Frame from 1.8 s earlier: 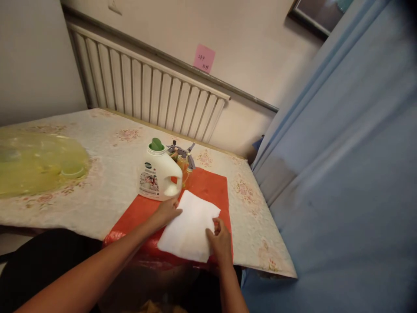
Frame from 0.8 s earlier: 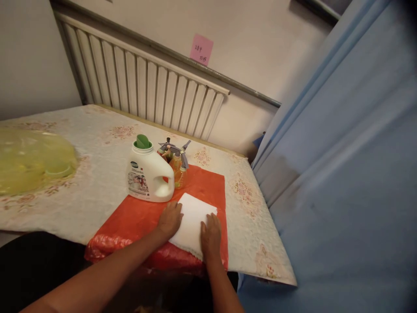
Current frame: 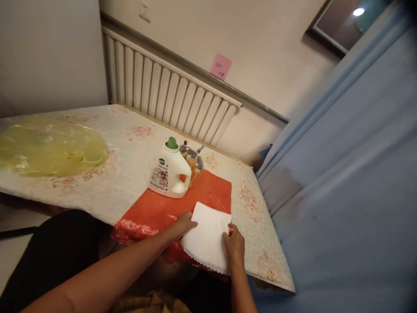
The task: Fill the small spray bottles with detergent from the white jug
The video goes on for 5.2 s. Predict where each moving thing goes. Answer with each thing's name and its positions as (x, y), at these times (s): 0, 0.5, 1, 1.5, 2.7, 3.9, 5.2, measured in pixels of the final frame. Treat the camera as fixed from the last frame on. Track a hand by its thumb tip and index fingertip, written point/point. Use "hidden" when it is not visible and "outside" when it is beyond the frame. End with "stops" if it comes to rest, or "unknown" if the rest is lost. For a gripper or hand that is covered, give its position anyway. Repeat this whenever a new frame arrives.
white folded cloth: (207, 236) (176, 250) (141, 272) (126, 244) (143, 223) (149, 220) (149, 220)
left hand: (195, 223)/(194, 222) (171, 232)/(177, 230) (139, 268)/(153, 265) (123, 228)/(126, 225) (153, 211)/(158, 200) stops
right hand: (228, 233)/(228, 224) (198, 244)/(211, 227) (179, 253)/(180, 244) (172, 229)/(174, 225) (159, 217)/(166, 203) (198, 172)/(200, 173) unknown

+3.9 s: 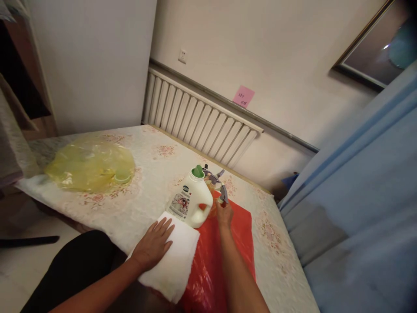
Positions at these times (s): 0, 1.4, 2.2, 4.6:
yellow translucent spray bottle: (217, 206) hidden (219, 289) (204, 308)
grey spray trigger head with tube: (223, 194) hidden (252, 266) (292, 270)
left hand: (170, 240)/(175, 226) (169, 238)/(174, 225) (199, 298)/(209, 258) outside/(211, 280)

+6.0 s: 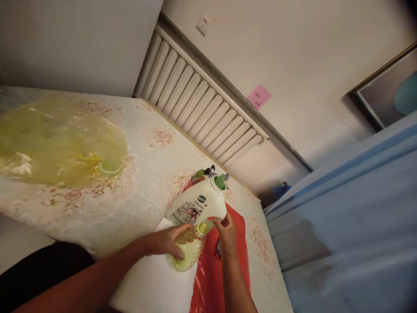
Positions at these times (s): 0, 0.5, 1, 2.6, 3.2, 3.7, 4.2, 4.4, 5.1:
white detergent jug: hidden (199, 203) hidden (246, 244) (245, 255) stops
yellow translucent spray bottle: (188, 247) (188, 247) (189, 246) (194, 212) (194, 218) stops
left hand: (182, 263)/(197, 232) (182, 261)/(198, 230) (183, 260)/(198, 232) (194, 224)/(196, 200) (194, 232)/(195, 208) stops

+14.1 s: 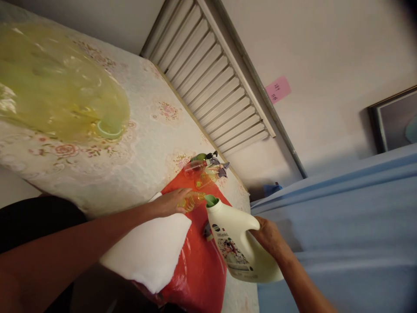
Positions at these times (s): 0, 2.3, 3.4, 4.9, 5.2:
white detergent jug: (238, 242) (230, 244) (224, 203) (204, 190) (204, 190)
yellow translucent spray bottle: (191, 201) (189, 200) (186, 187) (204, 249) (205, 249)
left hand: (187, 212)/(196, 192) (186, 212)/(193, 190) (186, 196)/(186, 177) (203, 260)/(208, 238) (202, 260)/(208, 237)
right hand: (249, 227)/(248, 232) (241, 236)/(241, 239) (235, 212)/(236, 205) (215, 277)/(212, 269) (217, 274)/(214, 267)

